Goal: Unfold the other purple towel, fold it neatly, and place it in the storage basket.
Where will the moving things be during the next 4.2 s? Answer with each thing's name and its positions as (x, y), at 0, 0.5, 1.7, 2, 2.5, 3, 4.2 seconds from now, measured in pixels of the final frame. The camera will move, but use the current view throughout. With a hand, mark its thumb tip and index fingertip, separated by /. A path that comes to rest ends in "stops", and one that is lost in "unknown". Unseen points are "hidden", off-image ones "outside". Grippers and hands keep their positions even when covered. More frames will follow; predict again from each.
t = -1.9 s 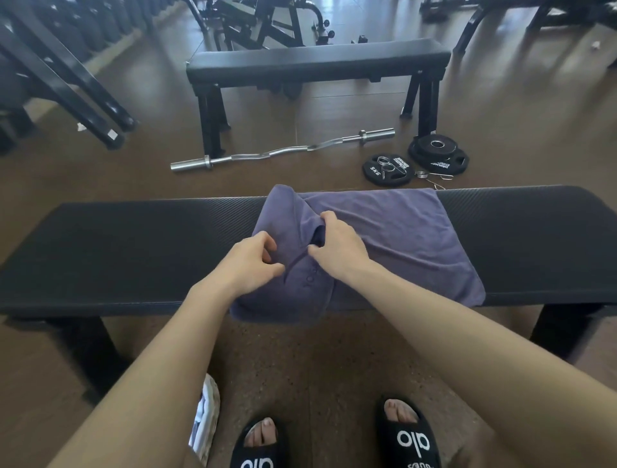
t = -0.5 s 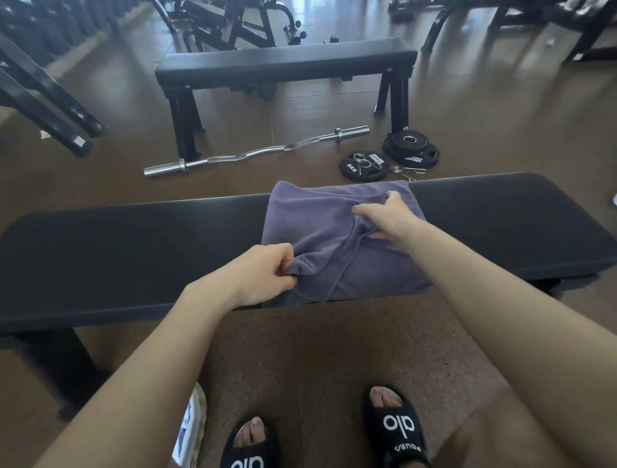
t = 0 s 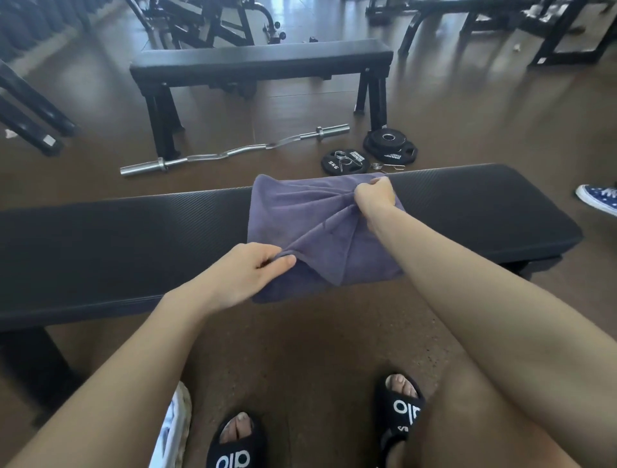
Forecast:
purple towel: (323, 234) (336, 225) (337, 234) (340, 238) (339, 238) (342, 240) (344, 236)
left hand: (295, 256)/(283, 279) (316, 252)/(308, 236) (266, 249)/(271, 245) (266, 248)/(267, 238) (267, 258)/(254, 252) (290, 302)/(275, 271) (254, 287)/(259, 281)
right hand: (362, 193)/(363, 186) (367, 190)/(381, 189) (395, 231)/(392, 224) (412, 259)/(415, 248) (410, 266)/(419, 269) (400, 267)/(409, 268) (413, 291)/(413, 286)

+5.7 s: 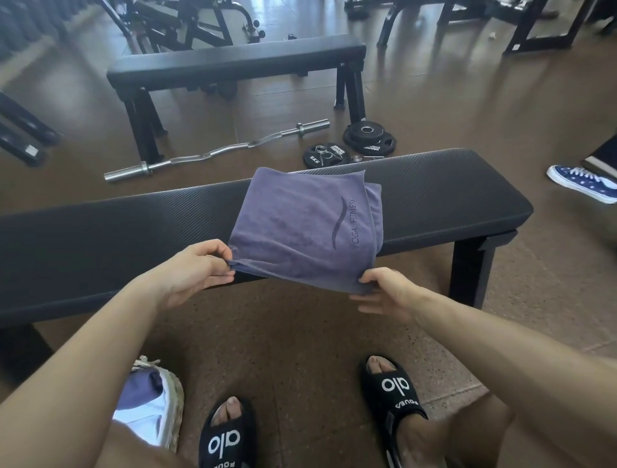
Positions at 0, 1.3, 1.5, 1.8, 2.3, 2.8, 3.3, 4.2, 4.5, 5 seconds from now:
purple towel: (307, 228) (309, 227) (307, 227) (305, 227) (303, 231) (299, 232) (302, 220) (274, 207) (252, 177) (218, 110)
left hand: (228, 273)/(232, 264) (266, 242)/(255, 221) (252, 227)/(241, 211) (245, 223)/(235, 206) (259, 209)/(245, 185) (271, 191)/(273, 178) (254, 156)/(247, 167) (179, 138)/(166, 146) (138, 74)/(139, 80) (84, 22)/(80, 21)
right hand: (360, 282)/(357, 275) (368, 197)/(376, 194) (363, 184)/(373, 185) (373, 178)/(373, 183) (376, 192)/(379, 189) (370, 184)/(373, 184) (373, 178)/(381, 177) (365, 144)/(363, 126) (339, 101)/(334, 98) (327, 43)/(331, 40)

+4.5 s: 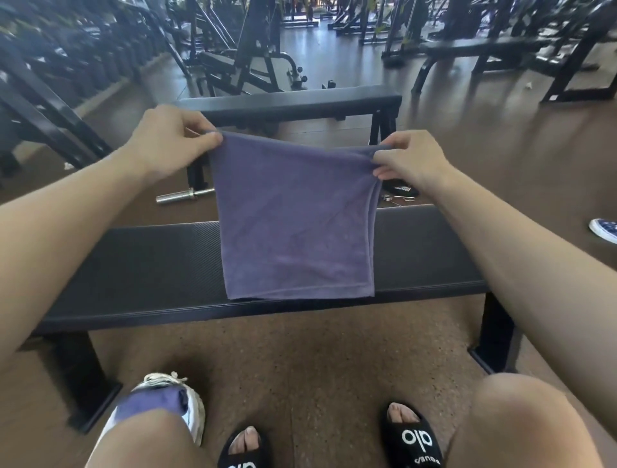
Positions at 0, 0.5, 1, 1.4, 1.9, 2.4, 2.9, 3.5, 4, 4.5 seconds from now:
purple towel: (297, 220) (277, 165) (272, 184) (279, 177) (284, 188) (285, 185) (295, 237) (301, 250) (298, 232) (305, 250)
left hand: (217, 134)/(216, 138) (187, 99)/(182, 98) (176, 97)/(175, 93) (178, 112)/(175, 108) (182, 115)/(179, 110) (179, 123)/(161, 106) (188, 152)/(176, 137) (226, 196)/(233, 193) (226, 183)/(230, 178) (235, 257)/(234, 252)
right hand: (379, 160)/(375, 157) (373, 116)/(377, 115) (379, 121)/(378, 124) (366, 108)/(375, 117) (375, 107)/(382, 111) (383, 114)/(383, 113) (384, 129)/(382, 125) (362, 184)/(352, 183) (356, 183)/(353, 178) (376, 234)/(368, 231)

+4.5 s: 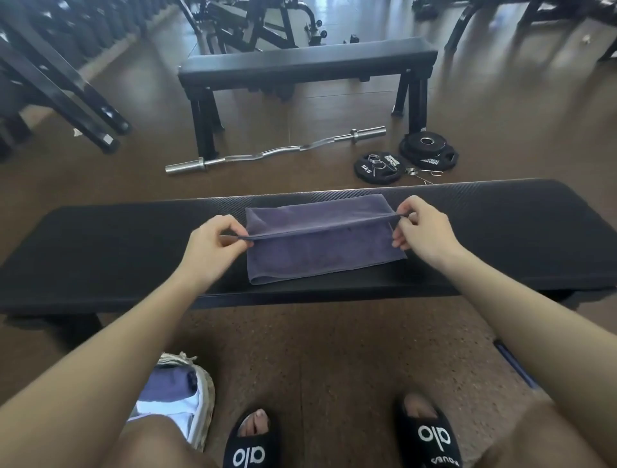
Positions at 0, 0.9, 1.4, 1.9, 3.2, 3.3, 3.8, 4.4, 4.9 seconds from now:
purple towel: (324, 238) (321, 243) (319, 239) (326, 239) (320, 237) (321, 237) (312, 228) (333, 254) (333, 263)
left hand: (244, 244)/(243, 239) (250, 259)/(247, 252) (253, 215)/(246, 217) (254, 230)/(247, 217) (247, 218)/(247, 211) (248, 217)/(252, 206) (248, 216)/(272, 204) (277, 255)/(279, 262) (288, 270)/(288, 271)
right hand: (410, 222)/(400, 219) (397, 249)/(397, 245) (313, 256)/(311, 233) (285, 271)/(276, 245) (251, 290)/(243, 264) (250, 293)/(242, 259) (301, 250)/(313, 243) (340, 283)/(338, 271) (337, 312)/(342, 301)

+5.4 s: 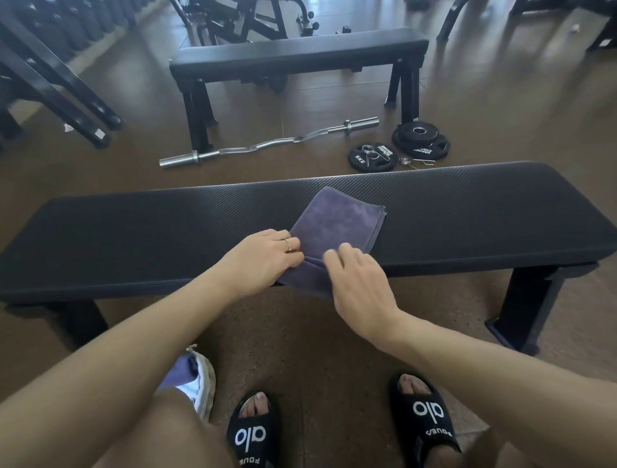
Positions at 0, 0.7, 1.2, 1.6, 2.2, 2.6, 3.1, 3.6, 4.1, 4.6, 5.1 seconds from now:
purple towel: (330, 239) (324, 232) (328, 232) (330, 231) (330, 228) (328, 225) (329, 225) (326, 226) (244, 278) (121, 386) (142, 417)
left hand: (288, 267)/(296, 264) (285, 252)/(294, 246) (295, 230)/(293, 231) (301, 232)/(301, 233) (296, 229)/(303, 222) (294, 206)/(295, 213) (308, 223)/(312, 216) (301, 234)/(308, 218) (204, 268)/(207, 269) (75, 374)/(85, 379) (103, 420)/(113, 413)
right hand: (330, 284)/(328, 267) (327, 273)/(324, 260) (351, 234)/(357, 236) (357, 249)/(349, 234) (355, 240)/(355, 225) (353, 205)/(363, 210) (350, 217)/(343, 216) (341, 235)/(338, 217) (264, 294)/(277, 284) (132, 398)/(152, 379) (153, 425)/(168, 413)

